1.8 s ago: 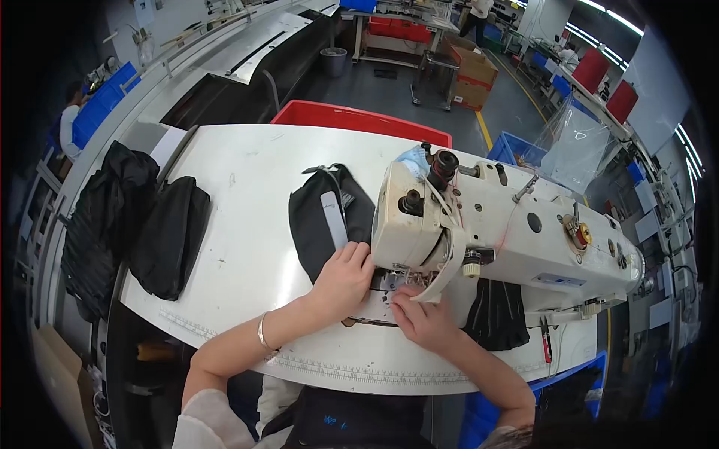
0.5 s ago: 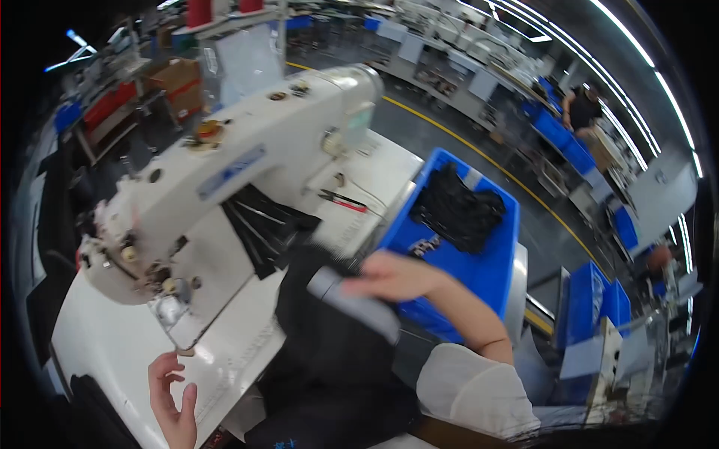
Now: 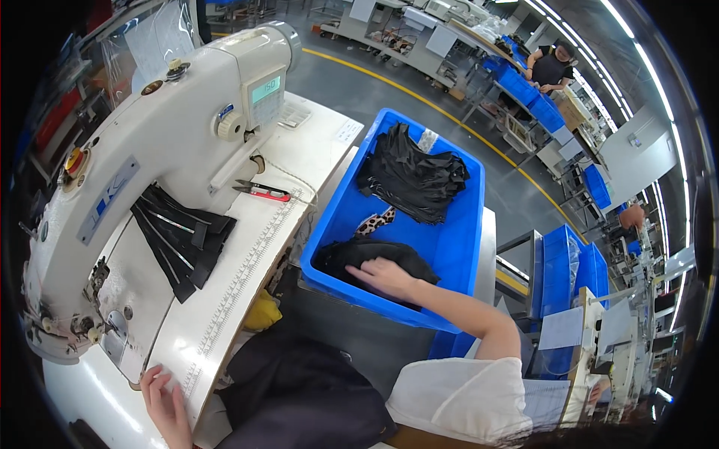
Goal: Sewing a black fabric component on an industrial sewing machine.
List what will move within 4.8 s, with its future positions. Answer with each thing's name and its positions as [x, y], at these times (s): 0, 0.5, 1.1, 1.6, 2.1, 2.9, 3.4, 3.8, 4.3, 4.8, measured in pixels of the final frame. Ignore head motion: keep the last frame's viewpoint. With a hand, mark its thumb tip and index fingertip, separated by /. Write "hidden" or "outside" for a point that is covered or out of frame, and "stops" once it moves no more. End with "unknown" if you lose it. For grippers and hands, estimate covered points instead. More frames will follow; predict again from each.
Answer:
black fabric pouch with grey label: [376, 257] [380, 258] [374, 257] [364, 267] [371, 274] [428, 197] [422, 148] [414, 151] [408, 164] [408, 164]
stack of black fabric pouches: [365, 269] [365, 269] [376, 264] [368, 274] [374, 277] [427, 203] [419, 155] [412, 160] [408, 171] [408, 171]
left hand: [173, 390]/[167, 379] [181, 387]/[177, 379] [184, 389]/[181, 384] [341, 318]/[342, 282] [339, 300]/[344, 283] [361, 277]/[347, 240] [356, 290]/[332, 290] [357, 289]/[333, 290] [357, 293]/[332, 293] [355, 284]/[336, 287]
right hand: [363, 289]/[347, 269] [364, 280]/[353, 261] [373, 277]/[390, 238] [362, 275]/[372, 252] [368, 271]/[362, 264] [440, 200]/[432, 183] [427, 146]/[429, 138] [419, 149]/[432, 129] [399, 161]/[406, 141] [421, 162]/[434, 143]

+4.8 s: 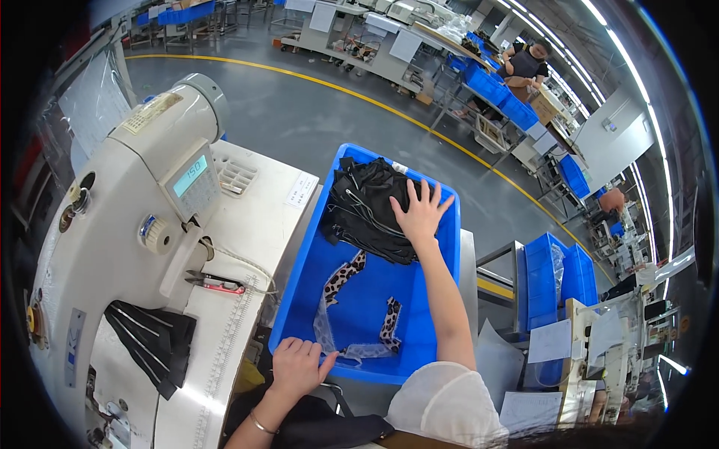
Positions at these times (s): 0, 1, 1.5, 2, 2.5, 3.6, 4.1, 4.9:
left hand: [333, 355]/[315, 359] [339, 360]/[319, 363] [337, 367]/[328, 356] outside unknown
right hand: [393, 202]/[407, 180] [344, 203]/[368, 179] [412, 195]/[411, 186] unknown

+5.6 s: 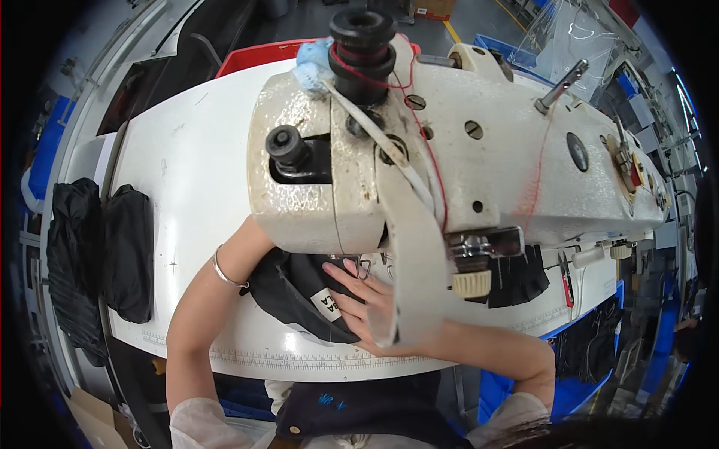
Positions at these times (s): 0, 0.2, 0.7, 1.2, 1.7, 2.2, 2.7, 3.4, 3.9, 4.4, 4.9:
black fabric pouch with grey label: [303, 292] [305, 296] [299, 268] [299, 268] [299, 268] [299, 268] [299, 268] [299, 268] [299, 268] [279, 232] [239, 227]
black zipper: hidden hidden hidden hidden [585, 365] [405, 392] [356, 405] [347, 437] [379, 407] [365, 325] [368, 325]
left hand: [337, 196]/[342, 176] [346, 183]/[349, 166] [241, 197]/[248, 189] [437, 295]/[467, 271] [507, 198]/[501, 174] [392, 402]/[398, 387] [347, 408]/[345, 402] [173, 386]/[167, 374] [355, 403]/[357, 396] [323, 290]/[323, 272] [330, 283]/[343, 262]
right hand: [359, 345]/[341, 308] [349, 334]/[328, 291] [478, 220]/[477, 207] [494, 170]/[494, 156] [589, 348]/[606, 316] [428, 406]/[409, 375] [365, 408]/[360, 397] [566, 384]/[553, 382] [379, 413]/[372, 393] [390, 298]/[372, 272] [389, 294]/[375, 278]

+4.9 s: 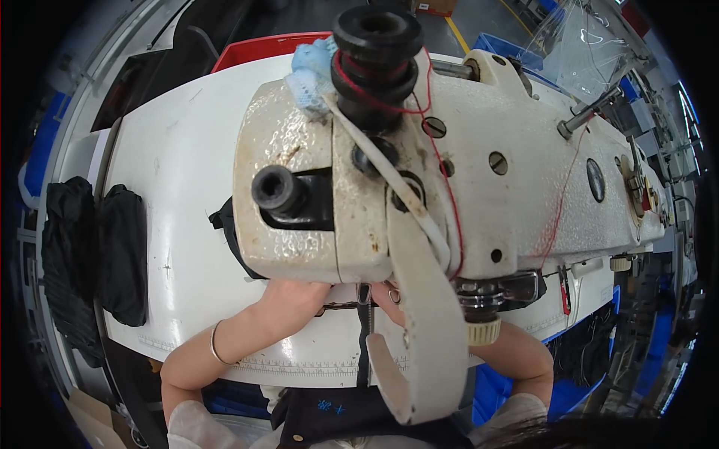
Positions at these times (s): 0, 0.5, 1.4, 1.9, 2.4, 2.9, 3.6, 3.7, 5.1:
black fabric pouch with grey label: [233, 233] [228, 231] [218, 225] [225, 239] [237, 262] [232, 249] hidden hidden [268, 290]
black zipper: [364, 331] [358, 336] [358, 340] [358, 336] [359, 337] [356, 330] [356, 324] [355, 317] [357, 343]
left hand: [326, 289]/[339, 269] [312, 292]/[331, 269] [322, 291]/[342, 276] [317, 297]/[339, 277] [326, 302]/[342, 280] [328, 286]/[341, 267] [326, 289]/[338, 262] [321, 290]/[333, 262] [327, 321]/[343, 297]
right hand: [385, 301]/[371, 284] [364, 314]/[360, 293] [377, 304]/[354, 292] [360, 329]/[344, 296] [366, 314]/[347, 293] [360, 296]/[350, 285] [384, 281]/[384, 268] [380, 278]/[380, 264] [379, 330]/[370, 311]

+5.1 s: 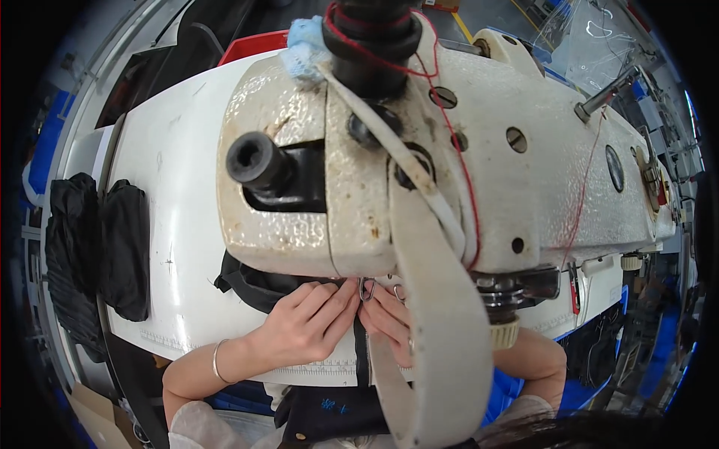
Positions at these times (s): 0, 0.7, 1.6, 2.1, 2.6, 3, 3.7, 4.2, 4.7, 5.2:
black fabric pouch with grey label: [270, 286] [250, 274] [297, 287] [251, 255] [307, 291] [297, 292] [298, 293] [304, 295] stops
black zipper: [362, 342] [361, 338] [367, 307] [360, 309] [366, 321] stops
left hand: [332, 318]/[348, 294] [336, 305]/[352, 285] [315, 370]/[318, 365] [224, 231]/[242, 230] [333, 383]/[352, 365] [290, 378]/[306, 356] [298, 371]/[316, 361] [335, 381]/[350, 366] [339, 376]/[351, 362] [338, 377]/[354, 361]
right hand: [385, 329]/[376, 309] [389, 313]/[381, 301] [371, 396]/[359, 372] [374, 390]/[361, 374] [384, 394]/[375, 377] [383, 395]/[373, 379] [380, 399]/[373, 381] stops

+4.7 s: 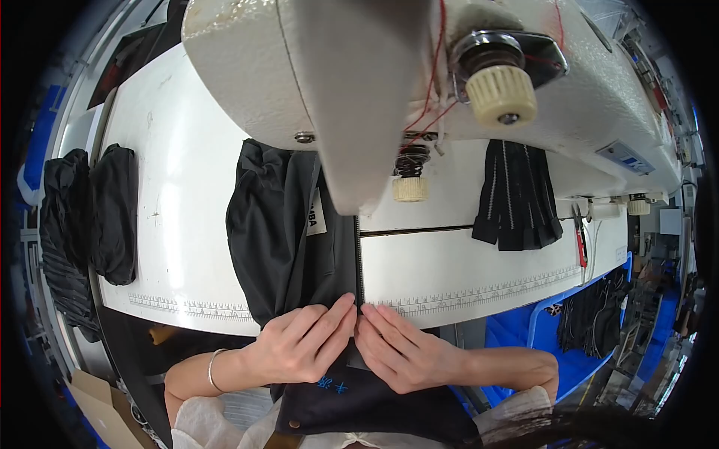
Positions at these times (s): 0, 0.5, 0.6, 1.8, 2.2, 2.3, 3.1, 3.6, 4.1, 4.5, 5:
black fabric pouch with grey label: [292, 230] [291, 232] [291, 231] hidden hidden hidden [235, 110] [265, 203] [189, 247] [191, 248] [204, 185]
black zipper: [357, 260] [357, 260] [359, 259] hidden hidden hidden [405, 282] [321, 323] [321, 240] [316, 247] [327, 249]
left hand: [330, 326]/[343, 308] [330, 328]/[346, 307] [330, 327]/[347, 307] [309, 228]/[328, 202] [306, 238]/[332, 213] [307, 240]/[335, 215] [315, 196]/[326, 178] [301, 290]/[322, 270] [267, 246]/[253, 207] [296, 218]/[300, 189] [307, 149]/[317, 127]
right hand: [378, 356]/[368, 330] [377, 357]/[369, 331] [377, 357]/[369, 332] [377, 251]/[370, 228] [381, 250]/[377, 231] [380, 250]/[375, 231] [384, 209]/[377, 194] [342, 355]/[319, 334] [310, 212]/[306, 220] [322, 227]/[313, 220] [360, 226]/[344, 207]

